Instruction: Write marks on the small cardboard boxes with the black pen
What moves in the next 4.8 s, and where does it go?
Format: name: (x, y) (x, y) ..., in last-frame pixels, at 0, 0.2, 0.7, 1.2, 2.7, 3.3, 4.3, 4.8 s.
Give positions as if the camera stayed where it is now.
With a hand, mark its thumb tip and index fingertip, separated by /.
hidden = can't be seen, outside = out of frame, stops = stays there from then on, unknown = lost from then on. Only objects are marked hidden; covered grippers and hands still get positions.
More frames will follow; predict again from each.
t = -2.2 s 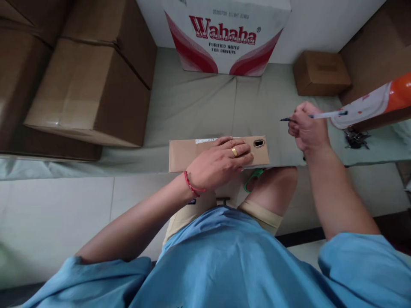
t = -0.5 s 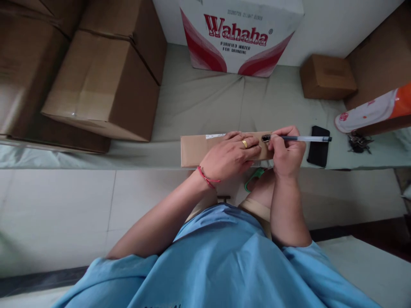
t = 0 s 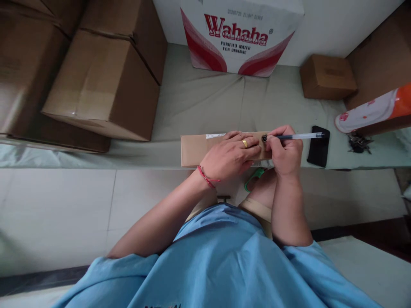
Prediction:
black pen: (295, 137) (296, 137) (296, 139) (303, 138) (297, 140) (282, 130) stops
flat cardboard box with white label: (227, 149) (227, 149) (227, 148) (228, 148) (227, 147) (228, 148) (258, 185) (210, 148)
left hand: (250, 159)/(259, 153) (251, 159)/(259, 152) (251, 159)/(260, 153) (251, 159)/(260, 153) (250, 158)/(258, 152) (247, 160)/(254, 131) (262, 218)/(272, 222) (208, 187)/(200, 162)
right hand: (270, 137)/(269, 140) (272, 139)/(270, 142) (273, 139)/(272, 142) (281, 137)/(279, 138) (291, 134)/(290, 133) (279, 153)/(279, 148) (299, 184)/(277, 178) (289, 183)/(271, 173)

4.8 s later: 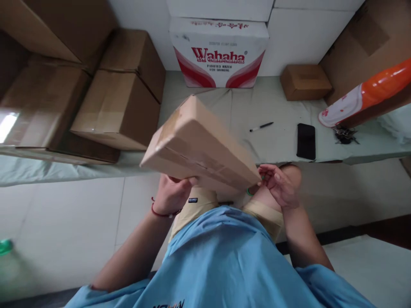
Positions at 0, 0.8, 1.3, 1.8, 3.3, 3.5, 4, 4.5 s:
flat cardboard box with white label: (200, 147) (236, 162) (217, 144) (232, 149) (232, 163) (236, 147) stops
black smartphone: (306, 141) (306, 141) (306, 138) (305, 141) (231, 131) (269, 128) (307, 139) (301, 137)
left hand: (198, 178)/(192, 160) (237, 193)/(224, 168) (228, 172)/(212, 152) (236, 192)/(231, 155) (243, 187)/(234, 158) (241, 190)/(234, 154) (241, 190)/(235, 154) (240, 196)/(231, 158)
right hand: (274, 173)/(260, 167) (252, 177)/(244, 169) (294, 145)/(314, 143) (294, 147)/(318, 145) (229, 149)/(246, 128) (259, 141)/(278, 127) (293, 142)/(320, 139) (268, 159)/(265, 145)

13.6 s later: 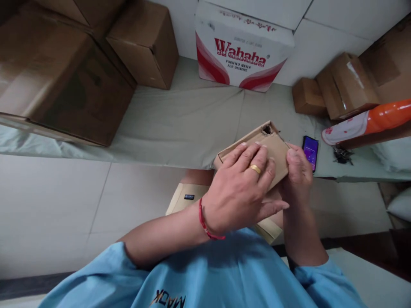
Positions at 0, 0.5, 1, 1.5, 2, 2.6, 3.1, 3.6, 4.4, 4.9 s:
black pen: (274, 133) (275, 132) (311, 119) (316, 118) (304, 120) (306, 123) (309, 125) (314, 128) (280, 134) (280, 134)
cardboard box with torn corner: (256, 161) (255, 153) (255, 149) (252, 146) (251, 147) (250, 147) (251, 148) (254, 149) (255, 145) (255, 145)
left hand: (284, 203)/(281, 168) (281, 187)/(271, 159) (267, 166)/(267, 157) (268, 165)/(271, 153) (269, 168)/(271, 152) (270, 168)/(272, 152) (270, 167)/(271, 154) (271, 169)/(275, 154) (274, 171)/(274, 158) (274, 170)/(274, 158)
right hand: (290, 150)/(278, 147) (280, 137)/(277, 130) (291, 122)/(295, 124) (279, 119)/(279, 121) (274, 120)/(273, 124) (278, 121)/(275, 128) (282, 121)/(279, 128) (291, 120)/(290, 120) (299, 151)/(316, 159) (302, 158)/(321, 160)

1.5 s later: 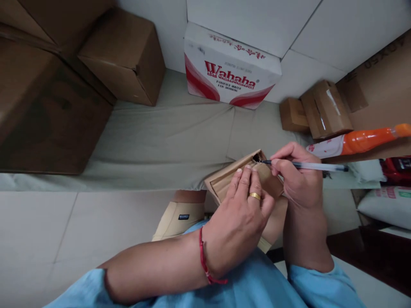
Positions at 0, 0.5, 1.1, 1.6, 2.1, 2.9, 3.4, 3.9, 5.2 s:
black pen: (303, 165) (293, 163) (294, 166) (297, 168) (300, 156) (267, 156) stops
cardboard box with torn corner: (244, 181) (243, 182) (242, 183) (243, 184) (246, 185) (251, 184) (252, 186) (258, 190) (258, 191)
black smartphone: hidden hidden hidden hidden hidden (294, 167) (297, 173) (295, 175) (316, 188)
left hand: (260, 204)/(262, 190) (260, 205)/(263, 188) (261, 206)/(264, 189) (262, 206)/(262, 191) (262, 206)/(266, 189) (265, 211)/(265, 195) (266, 211)/(265, 195) (269, 209)/(266, 200) (268, 206)/(264, 191)
right hand: (270, 159)/(270, 162) (265, 159)/(265, 163) (269, 159)/(267, 166) (272, 159)/(270, 167) (280, 146)/(278, 144) (286, 167)/(301, 174) (289, 174)/(306, 176) (275, 190)/(305, 171) (294, 192)/(315, 178)

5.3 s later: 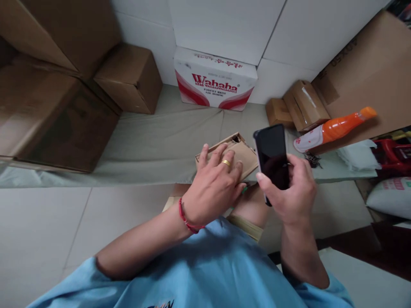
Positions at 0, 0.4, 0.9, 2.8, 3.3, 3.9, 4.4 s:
cardboard box with torn corner: (228, 161) (227, 167) (228, 171) (298, 96) (290, 97) stops
black smartphone: (273, 163) (254, 160) (285, 151) (273, 154) stops
left hand: (243, 182)/(241, 169) (234, 185)/(231, 158) (228, 198)/(226, 166) (198, 167)/(199, 163) (196, 164)/(194, 157) (139, 99)/(77, 56) (152, 100)/(118, 76)
right hand: (259, 172)/(280, 156) (242, 172)/(264, 154) (273, 155)/(290, 152) (300, 101)/(322, 95) (259, 128)/(262, 117) (219, 172)/(217, 165) (219, 172)/(216, 166)

